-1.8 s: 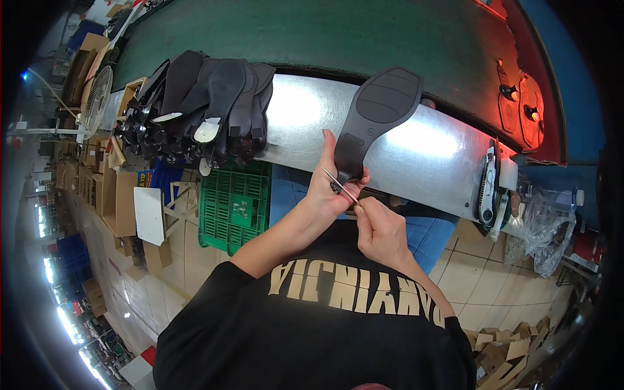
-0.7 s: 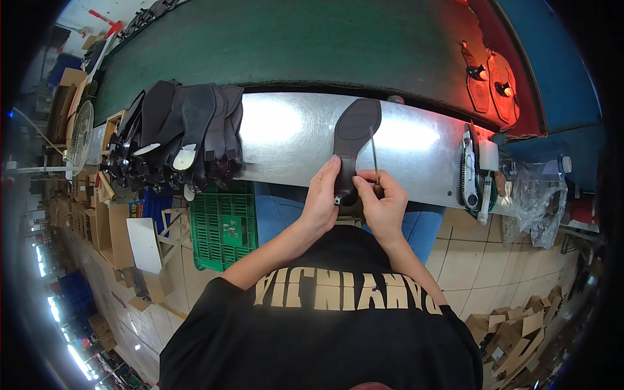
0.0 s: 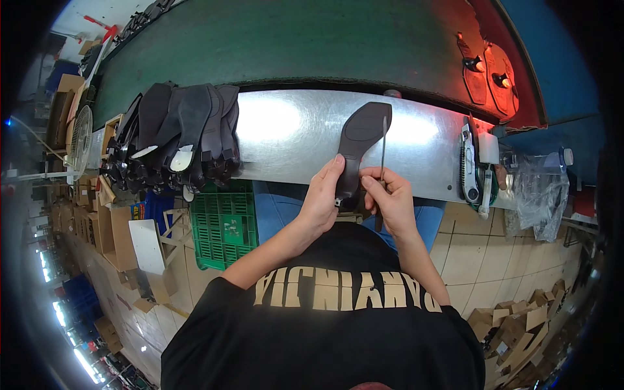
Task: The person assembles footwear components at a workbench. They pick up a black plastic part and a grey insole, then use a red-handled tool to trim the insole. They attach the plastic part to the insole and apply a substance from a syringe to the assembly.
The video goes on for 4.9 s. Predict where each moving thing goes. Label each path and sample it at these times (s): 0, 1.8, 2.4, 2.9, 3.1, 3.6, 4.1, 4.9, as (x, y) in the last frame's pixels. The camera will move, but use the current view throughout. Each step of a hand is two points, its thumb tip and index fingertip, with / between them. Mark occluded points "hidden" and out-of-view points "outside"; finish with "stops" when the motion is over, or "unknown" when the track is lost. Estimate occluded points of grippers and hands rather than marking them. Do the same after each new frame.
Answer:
dark heeled shoe sole: (357, 146) (378, 145) (375, 149) (377, 150) (376, 149) (372, 154) (371, 150) (363, 121)
thin metal tool with wooden handle: (382, 172) (370, 171) (368, 176) (367, 178) (369, 178) (363, 182) (366, 178) (359, 180)
left hand: (339, 160)/(356, 163) (333, 183)/(349, 180) (336, 180)/(348, 181) (335, 182)/(346, 182) (336, 182)/(347, 182) (332, 181)/(343, 181) (336, 179)/(344, 182) (341, 187)/(337, 154)
right hand: (364, 181)/(361, 180) (377, 179)/(375, 191) (373, 184)/(373, 196) (373, 185)/(372, 198) (374, 184)/(374, 197) (370, 190)/(369, 203) (372, 183)/(371, 201) (366, 188)/(355, 172)

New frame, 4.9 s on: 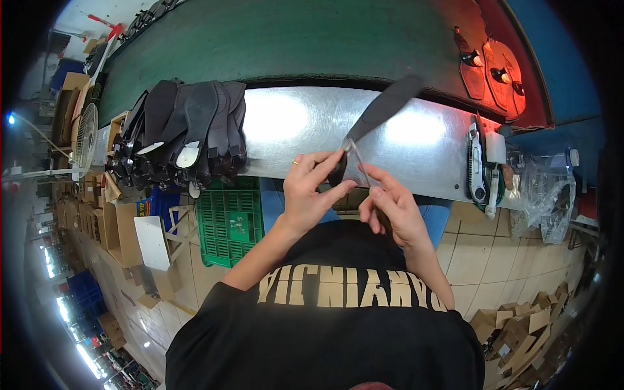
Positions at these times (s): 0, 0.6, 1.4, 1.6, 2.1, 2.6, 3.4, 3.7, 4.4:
dark heeled shoe sole: (371, 119) (378, 153) (377, 160) (374, 156) (373, 143) (380, 153) (379, 163) (381, 157) (382, 155)
thin metal tool with wooden handle: (366, 178) (388, 182) (385, 182) (382, 175) (355, 201) (364, 195) (324, 241) (347, 203) (428, 181)
left hand: (348, 185)/(344, 152) (342, 185)/(349, 172) (342, 177)/(360, 187) (337, 171)/(355, 180) (338, 154)/(353, 168) (337, 148)/(346, 164) (284, 138)/(337, 169) (289, 141)/(340, 170) (295, 139)/(330, 171)
right hand: (374, 186)/(362, 170) (388, 182)/(374, 182) (371, 182)/(372, 193) (380, 186)/(373, 176) (363, 211)/(363, 178) (370, 206)/(366, 205) (351, 230)/(346, 229) (354, 214)/(362, 172) (423, 166)/(416, 168)

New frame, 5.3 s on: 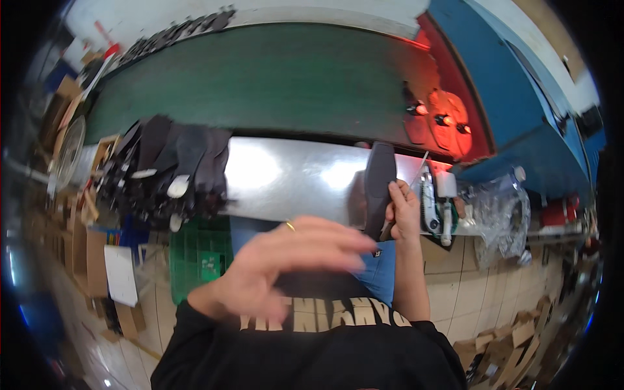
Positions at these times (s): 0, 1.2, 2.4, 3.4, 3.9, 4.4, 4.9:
dark heeled shoe sole: (378, 190) (395, 186) stops
thin metal tool with wooden handle: (409, 185) hidden (378, 191) stops
dark heeled shoe sole: (415, 115) (415, 115) (410, 108) (344, 207) (374, 209) (353, 221) (353, 223)
left hand: (277, 312)/(351, 268) (348, 188)/(353, 181) (381, 215)/(382, 192) (344, 200)/(347, 191) (326, 215)/(333, 199) stops
right hand: (392, 184)/(389, 185) (424, 156)/(422, 147) (395, 111)/(409, 105) (396, 193)/(389, 179) (373, 232)/(390, 219) (353, 245)/(358, 218) (353, 245)/(357, 218)

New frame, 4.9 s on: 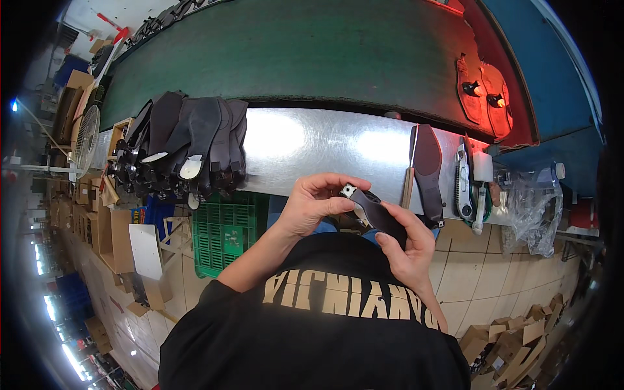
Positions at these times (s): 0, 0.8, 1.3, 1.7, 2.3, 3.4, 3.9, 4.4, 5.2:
thin metal tool with wooden handle: (410, 170) (410, 170) (410, 170) (410, 170) (410, 170) (410, 170) (410, 170) (405, 149) (355, 207)
dark heeled shoe sole: (380, 216) (391, 225) (397, 231) (396, 227) (389, 225) (390, 226) (387, 229) (366, 206) (380, 150)
left hand: (350, 205)/(359, 184) (344, 215)/(360, 196) (336, 221)/(360, 210) (345, 218)/(366, 200) (348, 214)/(366, 193) (352, 206)/(367, 204) (357, 212)/(360, 216) (319, 185)/(327, 186) (337, 160)/(347, 167)
right hand: (379, 234)/(386, 205) (376, 233)/(380, 202) (375, 237)/(380, 208) (376, 230)/(380, 202) (368, 235)/(370, 220) (371, 223)/(382, 220) (366, 225)/(374, 219) (413, 171)/(412, 168) (368, 217)/(371, 183)

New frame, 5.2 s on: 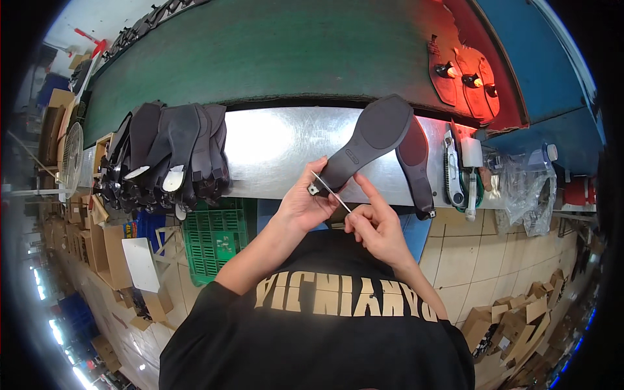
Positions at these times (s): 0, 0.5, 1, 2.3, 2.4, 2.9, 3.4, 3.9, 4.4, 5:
thin metal tool with wooden handle: (343, 204) (352, 189) (383, 181) (349, 204) (345, 207) (356, 201) (326, 218) (340, 192) (332, 202) (352, 182)
dark heeled shoe sole: (363, 144) (362, 146) (368, 162) (360, 155) (362, 162) (371, 165) (366, 175) (312, 152) (305, 147) (321, 153)
left hand: (320, 158)/(331, 164) (323, 161)/(327, 169) (332, 166)/(337, 176) (300, 147)/(328, 163) (297, 147)/(330, 167) (273, 146)/(327, 177) (273, 141)/(320, 174) (283, 144)/(324, 164) (272, 145)/(320, 165) (300, 139)/(348, 150)
right hand: (356, 214)/(357, 179) (357, 204)/(352, 183) (364, 192)/(361, 191) (363, 214)/(362, 181) (353, 217)/(355, 183) (361, 213)/(349, 201) (343, 232)/(333, 221) (350, 203)/(340, 178) (342, 217)/(345, 216) (345, 204)/(344, 181)

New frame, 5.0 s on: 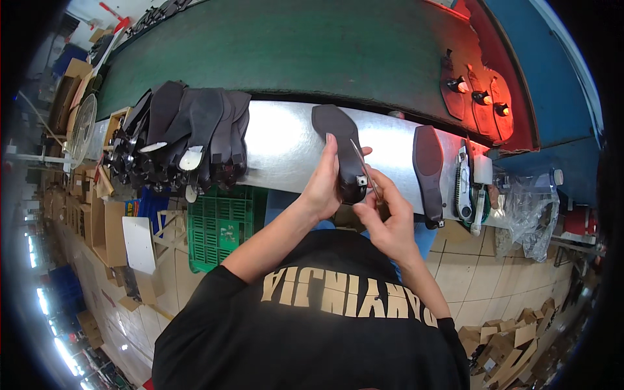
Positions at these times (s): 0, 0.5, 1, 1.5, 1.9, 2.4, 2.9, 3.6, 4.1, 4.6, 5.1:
thin metal tool with wooden handle: (371, 183) (408, 173) (377, 191) (460, 188) (457, 162) (446, 183) stops
dark heeled shoe sole: (345, 151) (355, 145) (340, 138) (405, 161) (426, 166) stops
dark heeled shoe sole: hidden hidden hidden hidden hidden hidden hidden (355, 137) (351, 147) (336, 155) (343, 165)
left hand: (326, 135)/(370, 152) (365, 178)/(374, 158) (370, 195)/(365, 146) (403, 199)/(402, 202) (400, 201)/(396, 203) (396, 197)/(390, 195) (399, 196)/(396, 195) (385, 170)/(388, 148) (379, 180)/(380, 148) (366, 185)/(377, 163) (363, 185)/(363, 175)
right hand: (363, 203)/(365, 181) (394, 183)/(388, 170) (385, 202)/(386, 173) (458, 199)/(452, 181) (453, 178)/(457, 166) (574, 157)/(578, 147) unknown

